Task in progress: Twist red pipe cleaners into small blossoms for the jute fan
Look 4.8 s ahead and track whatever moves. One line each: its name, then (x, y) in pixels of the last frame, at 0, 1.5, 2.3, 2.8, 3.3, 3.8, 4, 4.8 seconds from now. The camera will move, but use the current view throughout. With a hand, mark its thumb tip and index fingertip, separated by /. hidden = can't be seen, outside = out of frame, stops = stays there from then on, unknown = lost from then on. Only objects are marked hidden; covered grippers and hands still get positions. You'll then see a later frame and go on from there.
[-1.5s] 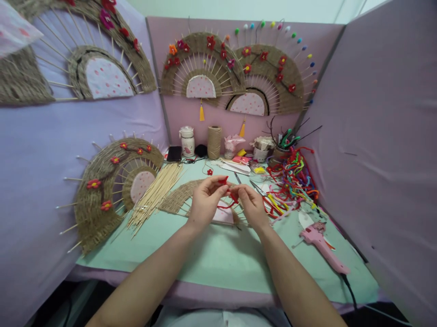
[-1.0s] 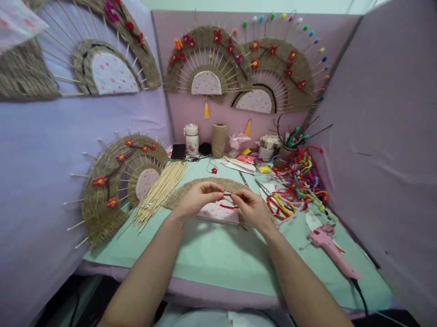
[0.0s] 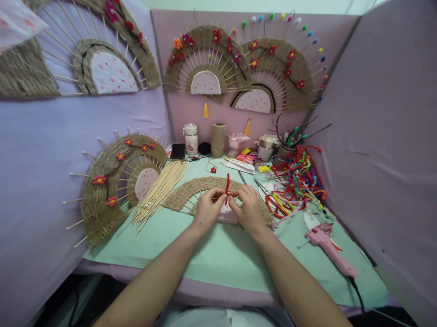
red pipe cleaner: (227, 187) (222, 187) (211, 187) (214, 192) (212, 192) (215, 193) (217, 194) (215, 186)

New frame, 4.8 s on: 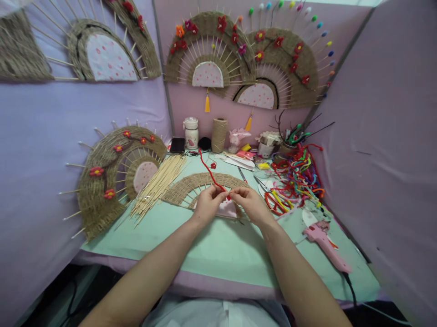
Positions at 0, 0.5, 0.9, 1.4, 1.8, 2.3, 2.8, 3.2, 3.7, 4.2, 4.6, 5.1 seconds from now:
red pipe cleaner: (214, 182) (213, 185) (212, 186) (206, 187) (207, 189) (206, 189) (228, 181) (237, 179) (239, 184) (238, 182) (239, 185) (239, 189)
left hand: (229, 192)/(227, 194) (226, 189)/(224, 191) (228, 193)/(226, 191) (223, 187)/(219, 187) (225, 193)/(223, 192) (225, 191)/(220, 190) (225, 192)/(219, 186) (227, 192)/(226, 191) (230, 195)/(227, 194) (228, 194)/(225, 192) (227, 191)/(224, 189) (227, 196)/(226, 194)
right hand: (230, 193)/(229, 197) (232, 190)/(228, 192) (231, 192)/(229, 194) (231, 188)/(229, 193) (229, 194)/(229, 197) (235, 185)/(229, 190) (227, 193)/(227, 194) (231, 190)/(231, 194) (232, 191)/(232, 194) (232, 189)/(231, 193) (231, 190)/(232, 194) (228, 193)/(223, 194)

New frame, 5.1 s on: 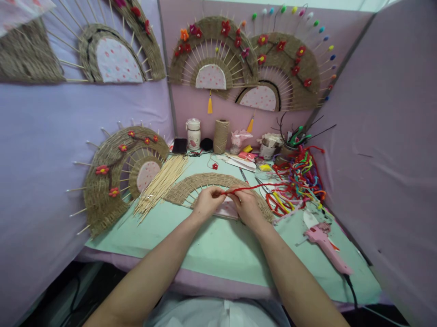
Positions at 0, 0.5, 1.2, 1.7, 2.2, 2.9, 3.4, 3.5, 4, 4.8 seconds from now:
red pipe cleaner: (240, 189) (240, 188) (240, 184) (225, 187) (228, 191) (228, 189) (228, 191) stops
right hand: (230, 193)/(224, 194) (231, 191)/(229, 197) (235, 187)/(235, 191) (234, 194)/(227, 193) (235, 190)/(233, 188) (231, 191)/(227, 191) (231, 192)/(228, 192) (231, 192)/(228, 192) (231, 195)/(228, 197) (231, 193)/(231, 198)

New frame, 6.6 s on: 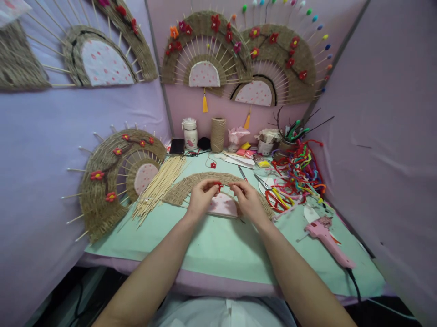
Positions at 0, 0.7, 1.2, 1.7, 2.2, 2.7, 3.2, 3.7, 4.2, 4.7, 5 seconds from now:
left hand: (220, 186)/(221, 183) (222, 185)/(221, 183) (225, 188)/(224, 187) (225, 188)/(223, 188) (226, 188)/(223, 188) (225, 189)/(223, 190) (224, 189)/(221, 190) (225, 192)/(222, 191) (228, 194)/(224, 194) (225, 192)/(221, 195) (223, 189)/(219, 194)
right hand: (233, 187)/(228, 187) (231, 189)/(228, 189) (232, 190)/(227, 190) (232, 190)/(227, 190) (230, 190)/(224, 188) (229, 189)/(227, 190) (228, 189)/(226, 192) (227, 191)/(229, 197) (229, 196)/(230, 197) (228, 193)/(229, 199) (226, 193)/(227, 196)

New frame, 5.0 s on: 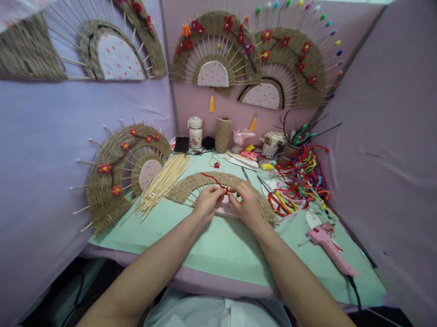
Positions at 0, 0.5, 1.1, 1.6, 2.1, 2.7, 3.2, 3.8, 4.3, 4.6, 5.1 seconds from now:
red pipe cleaner: (222, 186) (226, 186) (220, 184) (227, 186) (228, 184) (229, 186) (236, 190) (233, 192) (235, 197) (233, 192) (232, 192)
left hand: (228, 189)/(223, 193) (231, 191)/(228, 192) (227, 188)/(223, 191) (230, 193)/(229, 194) (230, 189)/(229, 190) (234, 192)/(230, 191) (236, 199)/(233, 196) (235, 195)/(233, 194) (236, 198)/(236, 196) (233, 194)/(236, 190) (232, 193)/(233, 191)

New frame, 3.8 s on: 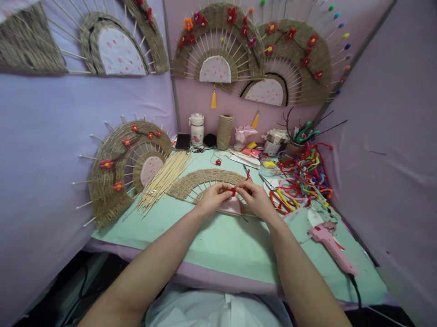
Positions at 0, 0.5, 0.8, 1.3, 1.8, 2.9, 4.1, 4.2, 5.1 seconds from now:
left hand: (236, 192)/(234, 191) (236, 196)/(237, 193) (234, 191)/(237, 187) (232, 191)/(234, 189) (228, 188)/(229, 187) (231, 191)/(230, 190) (236, 192)/(232, 191) (237, 193)/(233, 191) (233, 190)/(231, 189)

